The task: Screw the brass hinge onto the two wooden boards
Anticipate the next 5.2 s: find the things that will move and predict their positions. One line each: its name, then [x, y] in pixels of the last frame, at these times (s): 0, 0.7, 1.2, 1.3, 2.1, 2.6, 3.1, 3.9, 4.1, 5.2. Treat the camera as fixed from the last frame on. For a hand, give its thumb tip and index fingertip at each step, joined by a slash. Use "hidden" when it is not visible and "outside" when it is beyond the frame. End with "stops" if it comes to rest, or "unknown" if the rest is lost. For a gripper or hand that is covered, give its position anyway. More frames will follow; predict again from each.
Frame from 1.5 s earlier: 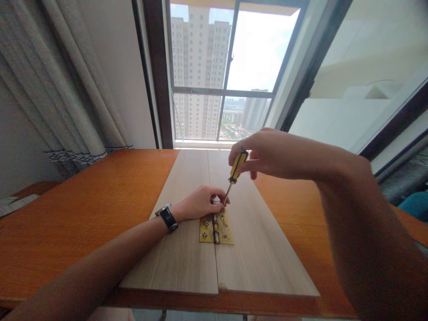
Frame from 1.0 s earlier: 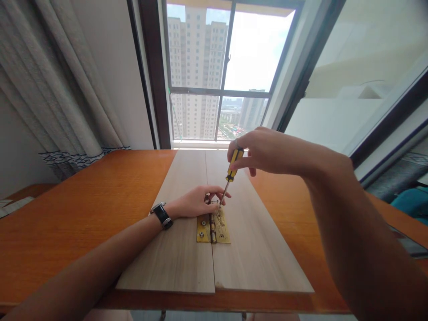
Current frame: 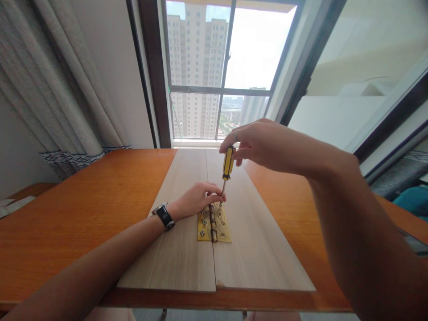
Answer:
right hand: [235, 152]/[223, 157] [231, 152]/[216, 154] [231, 158]/[228, 162] [227, 158]/[229, 160] [234, 156]/[232, 160] [235, 156]/[222, 160] [229, 158]/[223, 157] [232, 161]/[220, 160] [234, 158]/[228, 164] [228, 159]/[219, 161]

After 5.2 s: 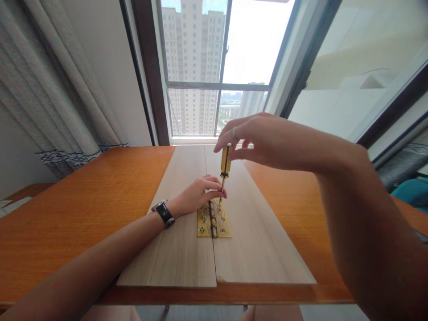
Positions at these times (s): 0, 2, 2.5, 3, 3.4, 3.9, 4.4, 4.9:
yellow and black screwdriver: [225, 169] hidden [224, 171] [224, 173] [230, 173] [233, 172] [224, 176] [227, 174]
small metal screw: [220, 202] hidden [220, 202] [217, 202] [215, 202] [212, 205] [204, 207] [208, 206]
left hand: [227, 194]/[226, 202] [227, 196]/[227, 201] [226, 192]/[225, 202] [221, 183]/[227, 192] [222, 187]/[229, 192] [210, 188]/[216, 191] [208, 192]/[212, 196] [206, 192]/[210, 197]

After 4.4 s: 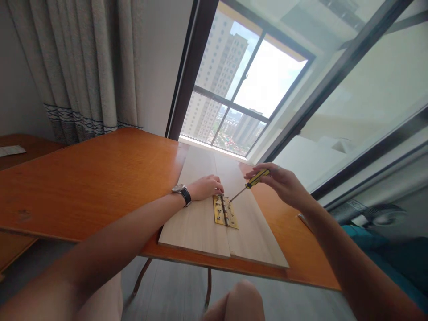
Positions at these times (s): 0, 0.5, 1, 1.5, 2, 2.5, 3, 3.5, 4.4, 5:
yellow and black screwdriver: [252, 183] [253, 182] [251, 182] [253, 181] [264, 173] [264, 176] [258, 178] stops
small metal screw: [230, 202] [232, 201] [234, 200] [235, 200] [233, 201] [233, 205] [232, 205] [232, 205] [238, 203] [239, 204]
left hand: [221, 192]/[223, 196] [220, 192]/[221, 197] [221, 191]/[221, 193] [222, 191]/[226, 190] [234, 199]/[233, 200] [233, 205]/[234, 206] [233, 206]/[231, 206] [233, 206]/[232, 206] [234, 206]/[233, 207] [234, 208]/[235, 207]
right hand: [260, 177]/[254, 171] [259, 175]/[255, 160] [253, 178]/[255, 168] [253, 173]/[259, 169] [278, 161]/[276, 159] [279, 165]/[274, 162] [269, 168]/[264, 163] [271, 169]/[267, 160] [274, 170]/[272, 159] [270, 172]/[268, 159]

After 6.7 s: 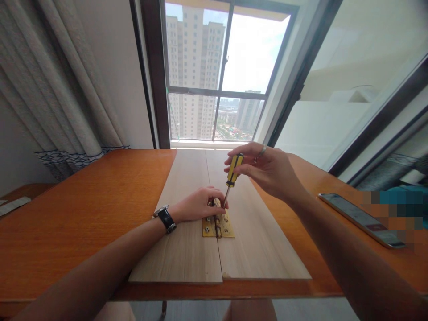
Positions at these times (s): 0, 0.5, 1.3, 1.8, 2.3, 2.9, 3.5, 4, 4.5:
left hand: [227, 212]/[227, 212] [222, 210]/[228, 212] [221, 213]/[224, 214] [222, 214]/[218, 213] stops
right hand: [231, 168]/[229, 159] [232, 163]/[211, 164] [236, 165]/[232, 175] [228, 167]/[226, 170] unknown

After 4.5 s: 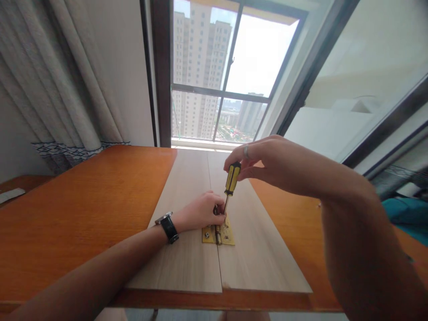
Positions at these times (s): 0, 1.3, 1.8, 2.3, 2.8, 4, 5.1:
left hand: [223, 219]/[221, 220] [225, 215]/[224, 218] [225, 218]/[224, 219] [227, 217]/[225, 220] [227, 217]/[224, 219] [230, 208]/[232, 214] [229, 208]/[227, 219]
right hand: [237, 173]/[228, 177] [249, 169]/[233, 172] [243, 171]/[237, 173] [237, 172]/[227, 170] [238, 168]/[234, 170] [236, 173]/[238, 175] [241, 170]/[238, 175]

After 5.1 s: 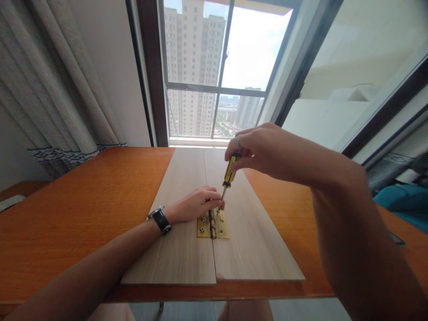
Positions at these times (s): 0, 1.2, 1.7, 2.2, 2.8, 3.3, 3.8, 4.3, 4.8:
right hand: [232, 163]/[229, 168] [224, 166]/[231, 170] [235, 162]/[222, 167] [229, 166]/[234, 171] [233, 167]/[229, 164] [242, 162]/[230, 169] [225, 168]/[224, 171] [227, 168]/[236, 169] [236, 161]/[232, 168]

